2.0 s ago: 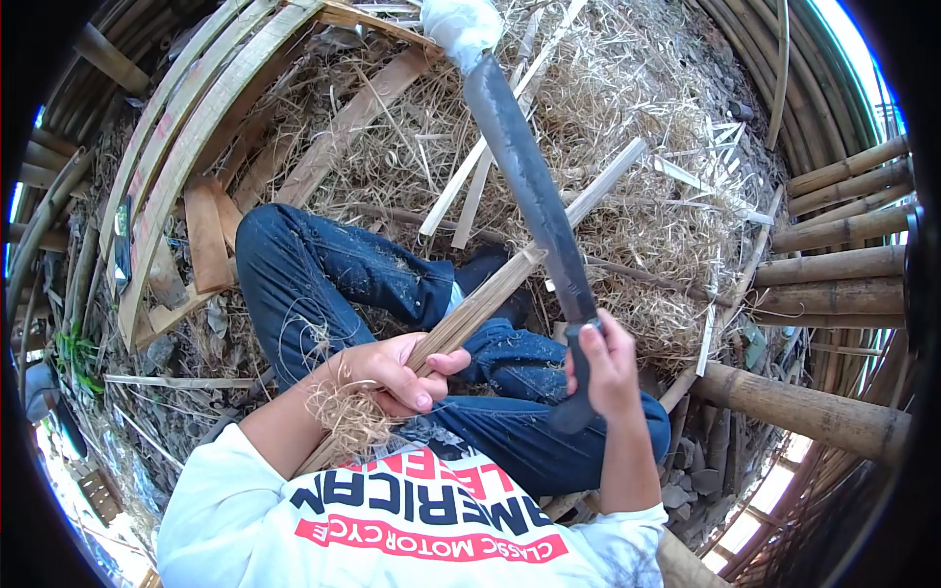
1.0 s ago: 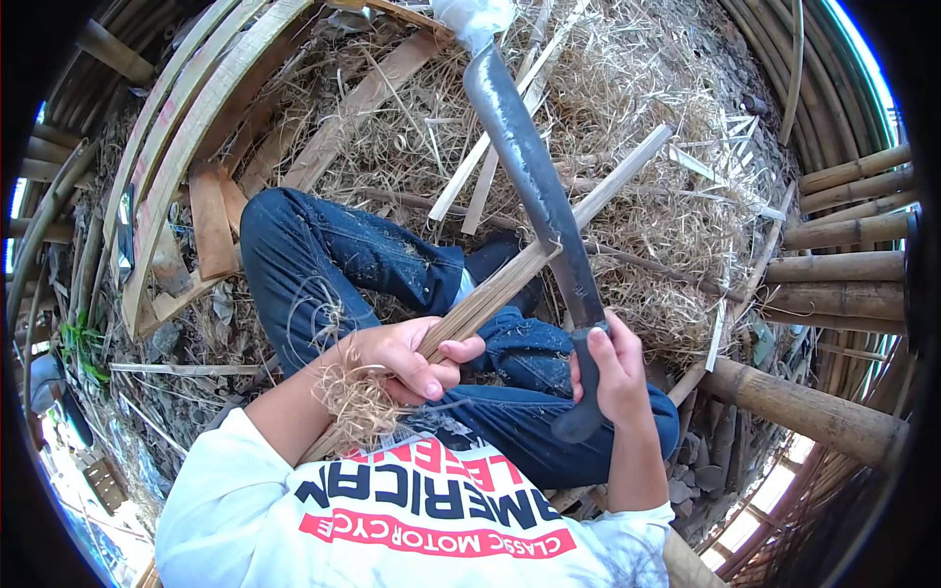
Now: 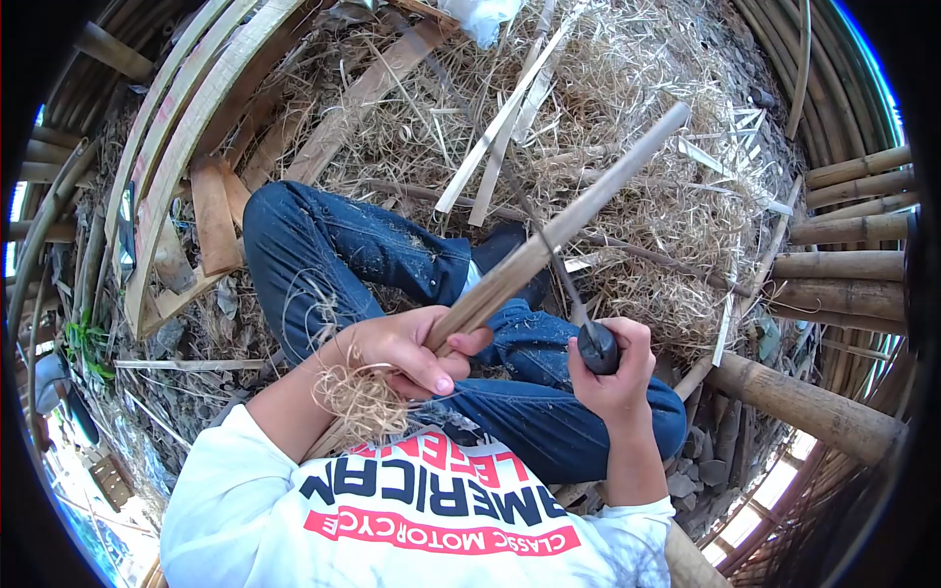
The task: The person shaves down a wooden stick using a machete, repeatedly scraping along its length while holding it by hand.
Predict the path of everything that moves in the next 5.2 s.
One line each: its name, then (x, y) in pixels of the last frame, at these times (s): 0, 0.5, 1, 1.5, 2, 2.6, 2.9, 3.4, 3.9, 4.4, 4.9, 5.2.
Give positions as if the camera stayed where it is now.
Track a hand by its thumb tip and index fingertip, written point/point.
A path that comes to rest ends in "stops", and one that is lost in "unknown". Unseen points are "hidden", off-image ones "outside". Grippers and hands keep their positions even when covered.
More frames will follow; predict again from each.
machete with black handle: (529, 213) (522, 210) (478, 209) (467, 232) (470, 238) (550, 248) (582, 228) (618, 146) (664, 148) (627, 183) (747, 166) (784, 230)
long flat wooden stick: (503, 279) (505, 312) (507, 297) (497, 296) (495, 303) (601, 253) (656, 244) (602, 179) (622, 235) (636, 235) (655, 269) (663, 218)
left hand: (452, 386)/(447, 342) (463, 419)/(456, 365) (456, 409)/(452, 355) (459, 399)/(455, 345) (449, 407)/(449, 354) (487, 415)/(489, 352) (542, 411)/(548, 338) (494, 347)/(501, 282) (516, 388)/(510, 329) (524, 381)/(530, 324) (518, 423)/(510, 377) (553, 281)/(524, 330)
right hand: (571, 342)/(603, 322) (611, 329)/(621, 303) (591, 326)/(603, 296) (577, 328)/(596, 294) (586, 324)/(604, 297) (603, 343)/(630, 328) (665, 299)/(686, 284) (675, 273)/(686, 268) (692, 271)/(701, 265) (691, 273)/(707, 263) (746, 268)/(746, 268) (752, 267)/(749, 283)

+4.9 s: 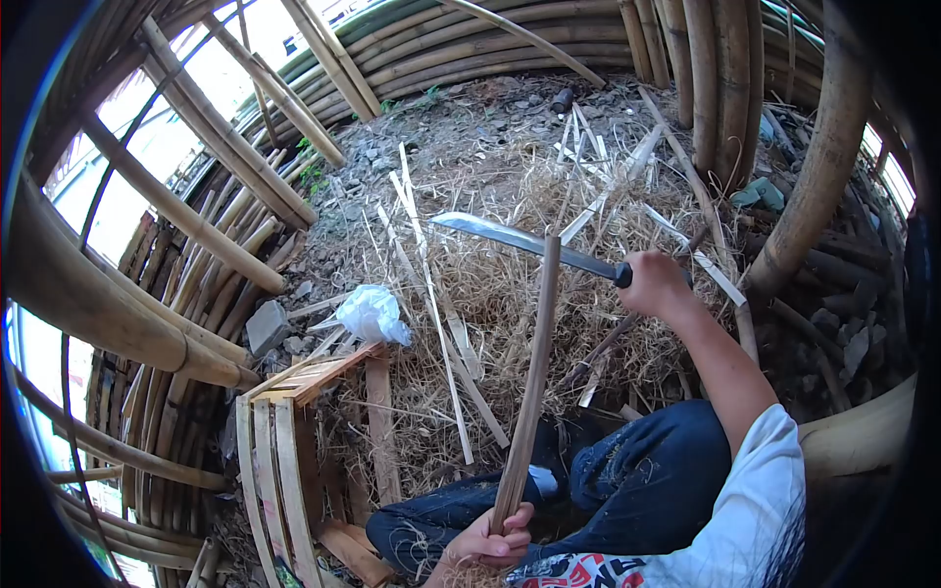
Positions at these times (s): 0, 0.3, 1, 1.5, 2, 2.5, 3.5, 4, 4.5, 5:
machete with black handle: (544, 247) (602, 235) (464, 331) (472, 374) (461, 371) (495, 281) (496, 302) (500, 337) (535, 269) (516, 273)
long flat wooden stick: (528, 412) (496, 393) (511, 377) (525, 386) (515, 391) (529, 393) (544, 384) (550, 382) (560, 378) (546, 384)
left hand: (504, 546)/(506, 526) (463, 481)/(488, 504) (512, 447)/(517, 455) (539, 464)/(521, 470) (543, 482)/(514, 481) (552, 487)/(525, 479) (565, 496)/(534, 483) (573, 502)/(537, 488) (575, 506)/(547, 488) (573, 508)/(538, 491)
right hand: (626, 283)/(630, 279) (618, 287)/(635, 290) (578, 354)/(590, 344) (583, 374)/(579, 355) (573, 350)/(566, 334) (594, 314)/(597, 306) (606, 328)/(606, 321) (605, 320)/(603, 309) (625, 300)/(623, 294) (623, 305)/(624, 299)

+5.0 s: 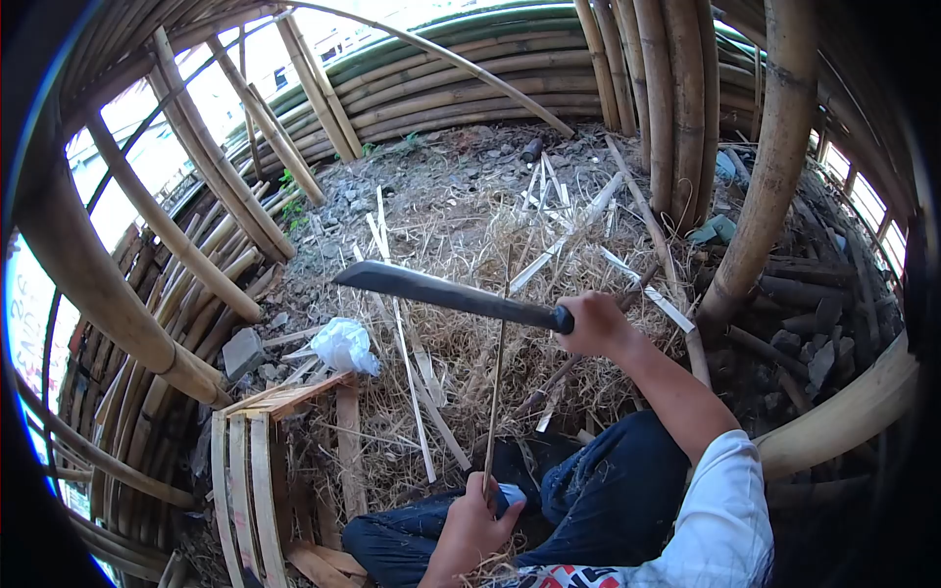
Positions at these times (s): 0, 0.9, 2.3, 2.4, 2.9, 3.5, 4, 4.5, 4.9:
machete with black handle: (470, 301) (480, 324) (494, 261) (486, 276) (473, 309) (538, 246) (557, 263) (392, 423) (428, 394)
long flat wooden stick: (496, 394) (521, 400) (500, 398) (506, 389) (510, 404) (535, 405) (494, 395) (458, 392) (464, 395)
left hand: (524, 506)/(491, 490) (537, 513)/(508, 497) (524, 516)/(490, 496) (527, 517)/(495, 498) (531, 506)/(500, 487) (541, 517)/(514, 499) (522, 504)/(498, 484) (496, 486)/(474, 467) (501, 480)/(477, 460)
right hand: (564, 328)/(566, 323) (575, 327)/(574, 318) (567, 314)/(572, 312) (567, 317)/(572, 313) (561, 322)/(563, 319) (587, 303)/(591, 304) (568, 311)/(572, 317) (502, 408)/(502, 394) (528, 380)/(525, 365)

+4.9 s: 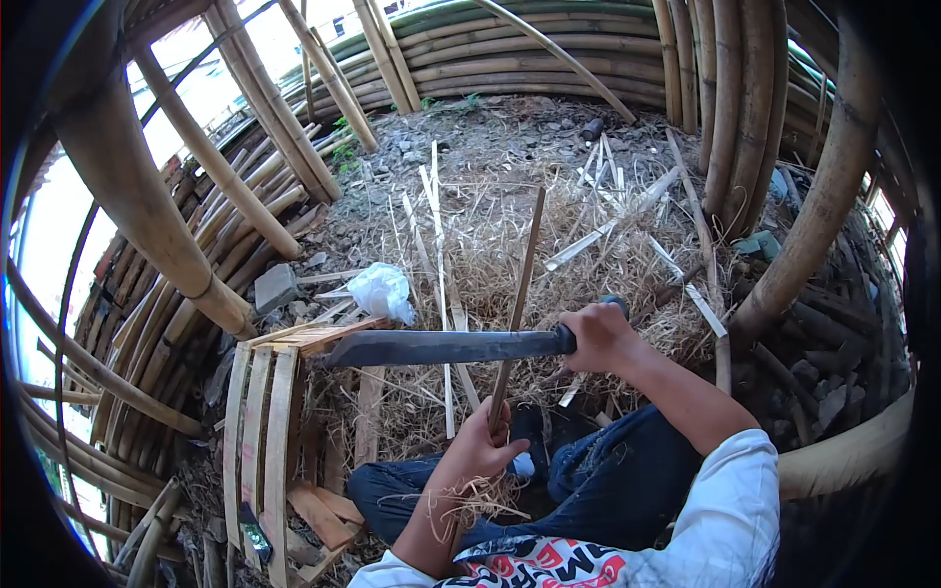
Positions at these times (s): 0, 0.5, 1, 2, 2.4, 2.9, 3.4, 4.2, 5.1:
machete with black handle: (470, 347) (472, 330) (482, 343) (485, 290) (482, 307) (498, 254) (484, 323) (531, 234) (531, 249)
long flat wooden stick: (509, 353) (518, 352) (525, 357) (518, 345) (520, 340) (516, 353) (518, 361) (530, 361) (538, 357)
left hand: (529, 444)/(510, 420) (539, 453)/(517, 428) (540, 465)/(521, 438) (534, 466)/(515, 436) (527, 480)/(510, 451) (520, 485)/(509, 454) (513, 498)/(507, 466) (526, 495)/(520, 463) (526, 507)/(517, 471)
right hand: (571, 349)/(570, 334) (569, 339)/(572, 331) (587, 338)/(587, 330) (587, 328)/(588, 323) (585, 327)/(586, 319) (583, 314)/(585, 305) (586, 327)/(587, 317) (606, 295)/(608, 289) (624, 298)/(625, 288)

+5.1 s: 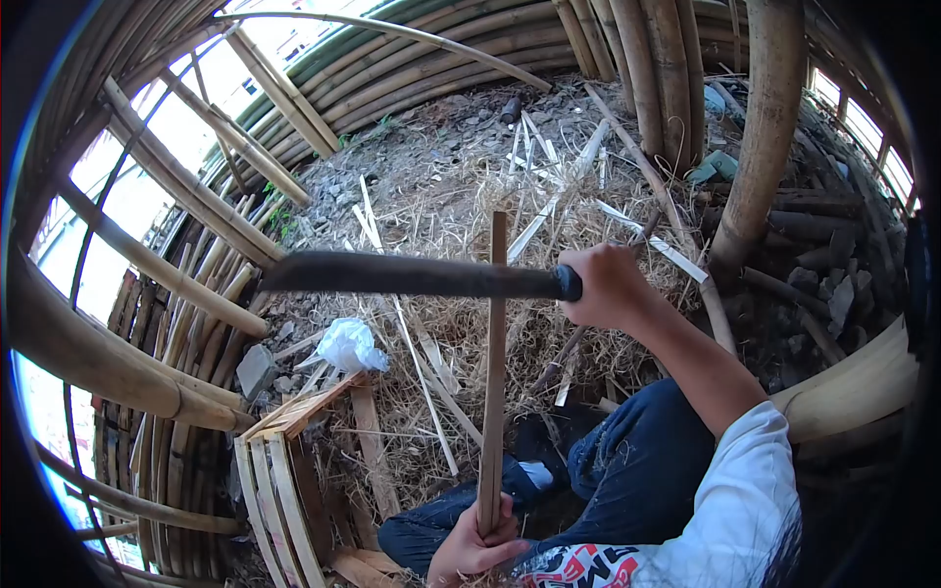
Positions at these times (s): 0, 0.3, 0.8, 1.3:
machete with black handle: (448, 278) (454, 368) (412, 456) (431, 417)
long flat wooden stick: (494, 390) (480, 402) (447, 385) (456, 373)
left hand: (527, 544)/(508, 510) (529, 515)/(503, 490) (496, 529)/(478, 492) (511, 505)/(490, 469)
right hand: (569, 295)/(568, 284) (551, 344)/(545, 328) (503, 419)/(507, 397) (539, 386)/(537, 366)

